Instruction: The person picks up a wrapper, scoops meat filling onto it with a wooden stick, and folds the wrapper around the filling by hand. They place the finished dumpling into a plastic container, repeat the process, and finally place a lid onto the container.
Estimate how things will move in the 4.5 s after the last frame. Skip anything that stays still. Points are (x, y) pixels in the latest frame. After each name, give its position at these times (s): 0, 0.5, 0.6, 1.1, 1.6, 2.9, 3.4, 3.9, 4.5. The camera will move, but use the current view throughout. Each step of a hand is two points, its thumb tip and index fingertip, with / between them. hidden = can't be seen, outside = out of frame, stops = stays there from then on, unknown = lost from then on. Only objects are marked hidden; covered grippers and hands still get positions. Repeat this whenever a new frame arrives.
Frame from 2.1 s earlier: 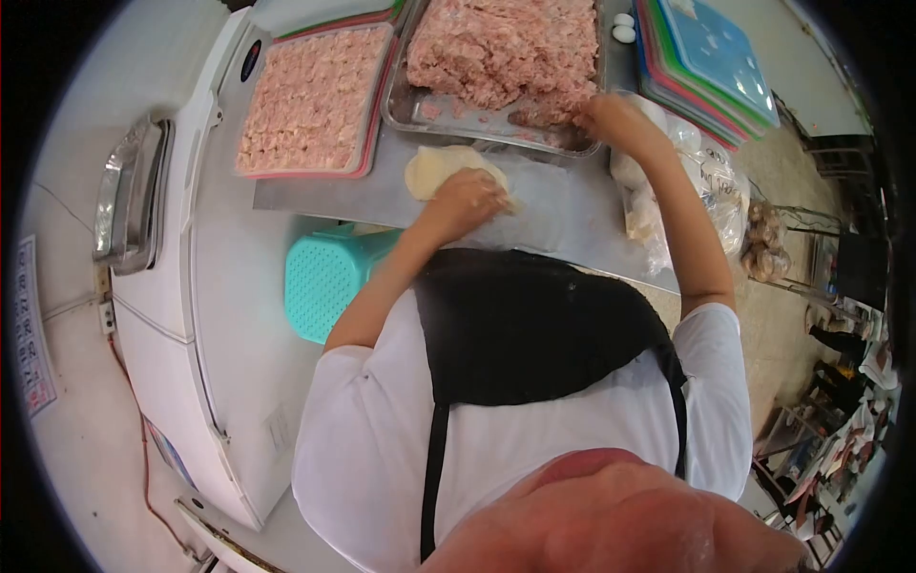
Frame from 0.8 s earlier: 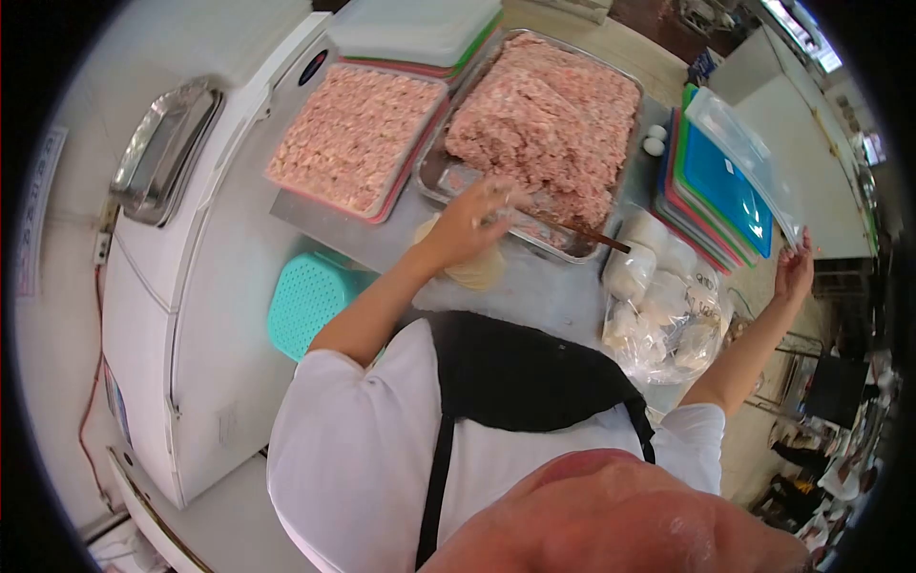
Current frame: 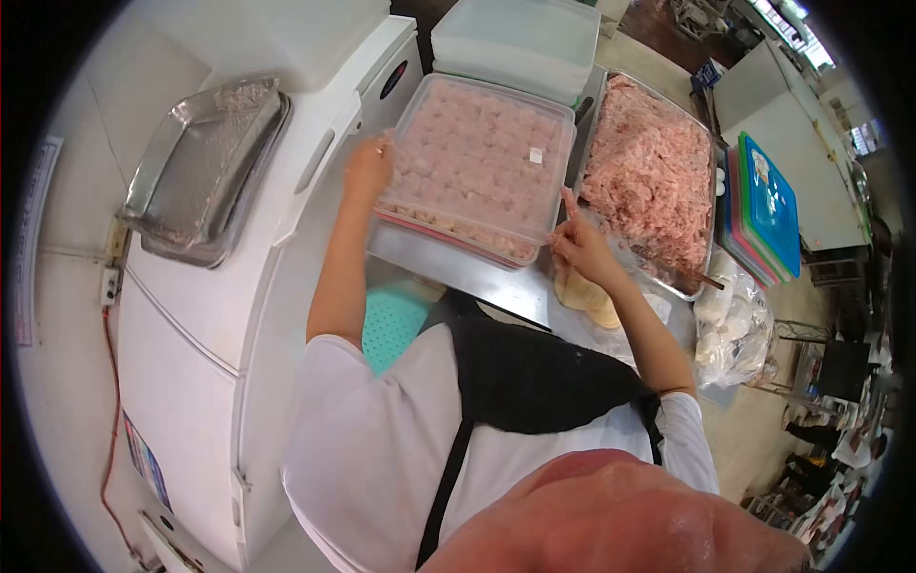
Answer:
translucent plastic container: (515, 39) (515, 39) (515, 39) (515, 39) (515, 39) (515, 39) (516, 36) (511, 36) (484, 78)
left hand: (387, 145)/(387, 131) (388, 150)/(395, 141) (390, 142)/(392, 138) (434, 75)/(429, 82) (410, 98)/(406, 94) (434, 77)/(425, 75) (382, 149)/(372, 129) (377, 152)/(368, 132) (366, 133)/(364, 118)
right hand: (552, 238)/(564, 190) (532, 124)/(542, 102) (530, 124)/(543, 104) (525, 120)/(544, 105) (502, 162)/(510, 138) (513, 114)/(536, 101) (570, 76)/(576, 66) (570, 45)/(581, 43) (541, 170)/(545, 166)

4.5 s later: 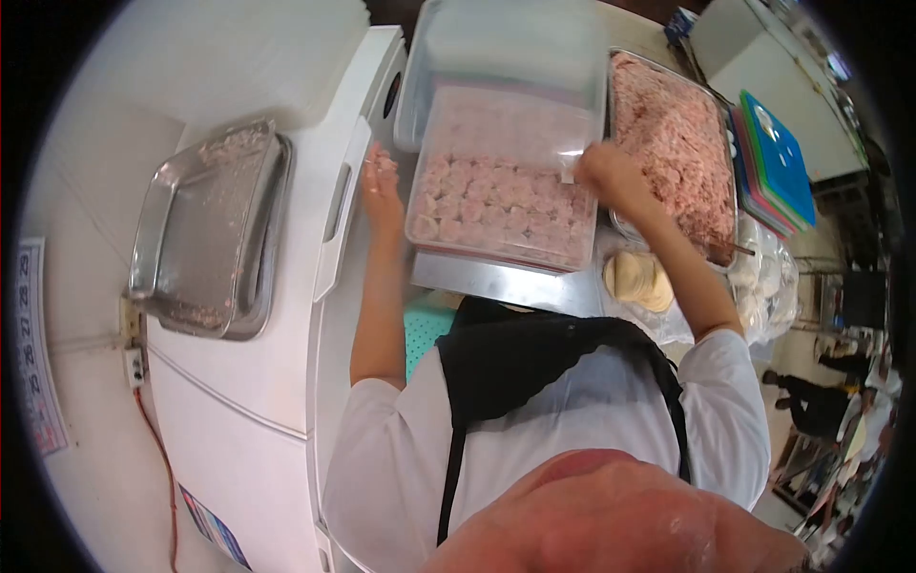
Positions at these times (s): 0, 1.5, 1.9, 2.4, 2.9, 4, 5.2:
wooden spreading stick: (720, 244) (702, 243) (706, 234) (711, 224) hidden hidden (727, 225)
translucent plastic container: (501, 83) (533, 172) stops
round dumpling wrapper: hidden hidden hidden hidden (648, 271) (687, 276) (650, 213)
left hand: (388, 162)/(380, 146) (672, 301)/(675, 289) (680, 289)/(679, 280) (651, 263)/(651, 252) (645, 278)/(651, 268) (692, 286)/(700, 277) (651, 190)/(639, 180)
right hand: (582, 174)/(585, 170) (722, 255)/(723, 247) (760, 195)/(759, 196) (725, 219)/(725, 217) (719, 187)/(717, 184) (711, 191)/(710, 188) (740, 236)/(740, 239)

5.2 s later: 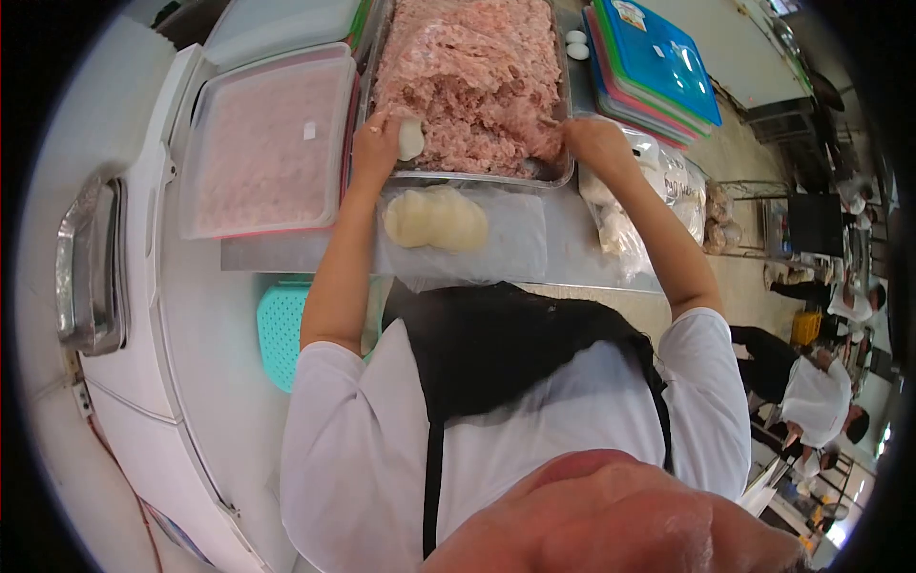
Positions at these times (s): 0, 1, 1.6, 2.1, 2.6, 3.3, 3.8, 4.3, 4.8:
wooden spreading stick: (558, 129) (548, 71) (556, 81) hidden hidden (462, 82) (498, 39) (502, 81) hidden
round dumpling wrapper: (409, 139) (405, 140) (405, 132) (405, 126) (403, 126) (402, 127) (401, 127) (404, 129) (371, 113)
left hand: (396, 112)/(392, 106) (397, 112)/(390, 109) (399, 111)/(385, 104) (399, 112)/(386, 103) (399, 112)/(385, 105) (394, 116)/(389, 107) (396, 116)/(396, 108) (399, 116)/(395, 105) (371, 108)/(366, 100)
right hand: (572, 138)/(575, 142) (570, 69)/(573, 70) (579, 80)/(586, 85) (546, 128)/(550, 131) (572, 97)/(573, 100) (488, 94)/(491, 93) (503, 44)/(510, 41) (528, 77)/(529, 74) (481, 138)/(483, 135)

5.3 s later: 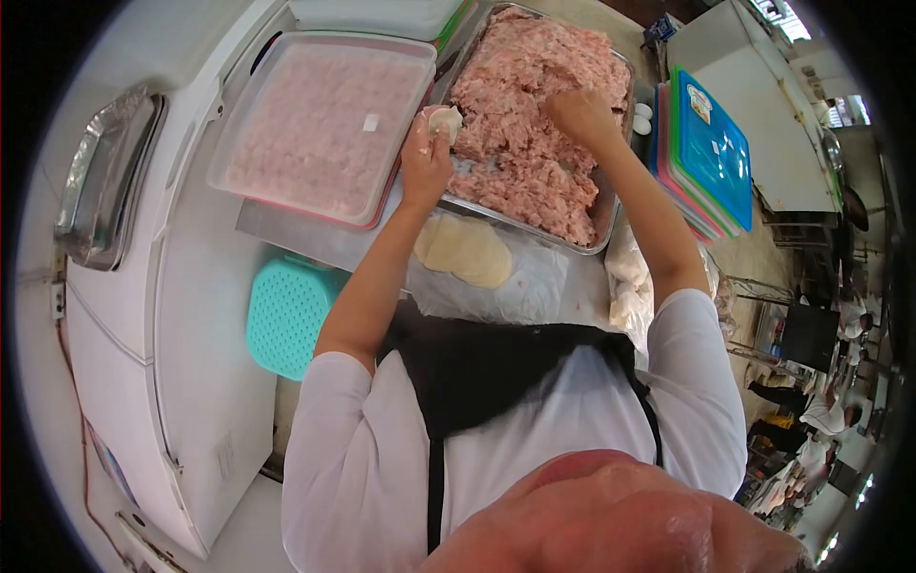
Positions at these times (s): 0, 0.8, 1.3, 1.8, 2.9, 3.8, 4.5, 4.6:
wooden spreading stick: hidden (529, 94) hidden hidden hidden (561, 154) (593, 227) (589, 231)
round dumpling wrapper: (444, 125) (433, 117) (424, 114) (430, 118) (437, 116) (435, 119) (513, 264) (516, 268)
left hand: (444, 125)/(443, 111) (441, 125)/(436, 105) (435, 127)/(424, 102) (436, 126)/(426, 102) (442, 124)/(434, 104) (439, 126)/(435, 107) (515, 261)/(524, 259) (518, 262)/(526, 259)
right hand: (559, 110)/(562, 113) (534, 93)/(536, 93) (549, 74)/(548, 72) (530, 176)/(532, 177) (589, 101)/(592, 102) (597, 164)/(600, 161) (603, 230)/(611, 232) (600, 243)/(604, 243)

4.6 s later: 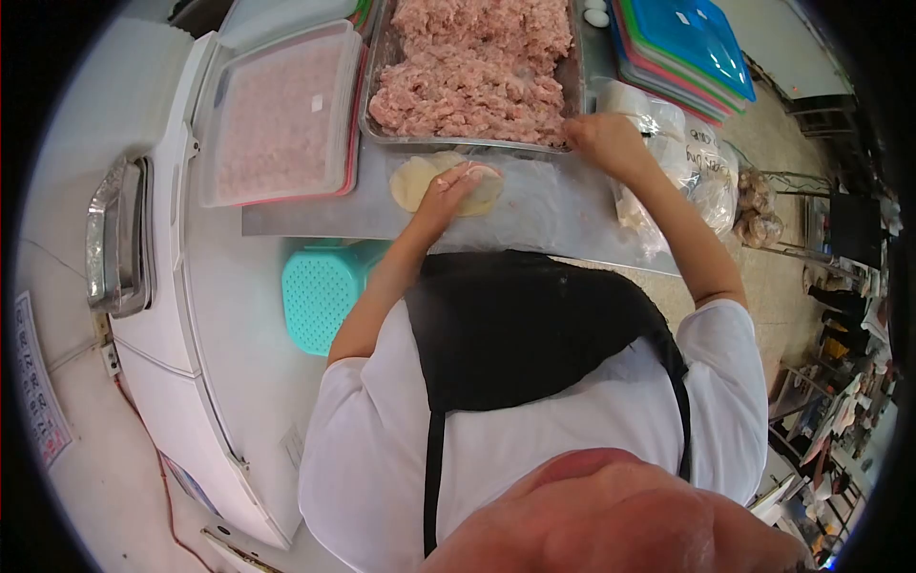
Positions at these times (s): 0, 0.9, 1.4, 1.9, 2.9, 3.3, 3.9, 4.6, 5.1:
wooden spreading stick: (558, 129) (517, 93) (487, 110) (512, 87) (534, 102) (560, 102) (524, 103) (516, 108) (429, 91)
round dumpling wrapper: (484, 185) (460, 102) (442, 104) (458, 99) (472, 102) (500, 95) (461, 101) (458, 95) (381, 91)
left hand: (482, 178)/(493, 173) (406, 89)/(429, 73) (417, 82)/(418, 69) (408, 73)/(426, 56) (428, 69)/(451, 55) (526, 107)/(511, 38) (491, 109)/(471, 84) (491, 118)/(474, 70) (394, 119)/(394, 74)
right hand: (573, 137)/(579, 137) (556, 126)/(556, 107) (516, 137)/(515, 117) (558, 121)/(548, 97) (580, 113)/(570, 101) (597, 117)/(591, 123) (571, 117)/(558, 96) (576, 128)/(565, 106) (484, 106)/(486, 88)

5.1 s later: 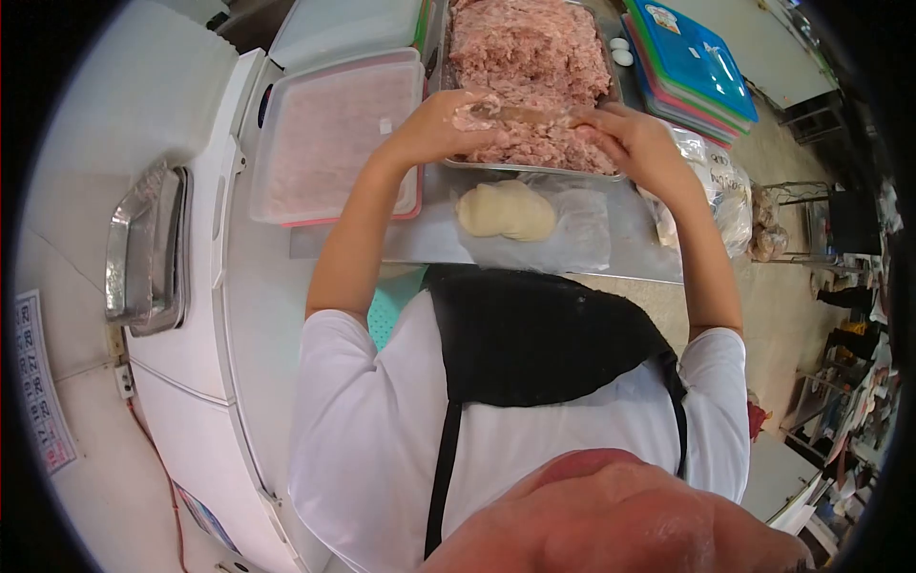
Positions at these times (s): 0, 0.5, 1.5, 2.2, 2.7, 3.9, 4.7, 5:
wooden spreading stick: (535, 117) (445, 121) (617, 160) (624, 152) (611, 157) (578, 103) (562, 108) (579, 122)
round dumpling wrapper: (477, 115) (402, 111) (405, 60) stops
round dumpling wrapper: hidden hidden hidden (514, 205) (508, 204) (517, 84) (504, 111) (522, 114)
left hand: (494, 140)/(488, 100) (426, 131)/(422, 96) (408, 63)/(384, 30) (513, 204)/(506, 188) (508, 202)/(501, 194) (499, 83)/(501, 79) (455, 90)/(496, 79) (482, 85)/(517, 80)
right hand: (586, 135)/(581, 119) (495, 141)/(496, 125) (635, 195)/(633, 182) (650, 153)/(655, 152) (621, 160)/(625, 163) (591, 100)/(586, 123) (606, 136)/(601, 122) (624, 142)/(615, 128)

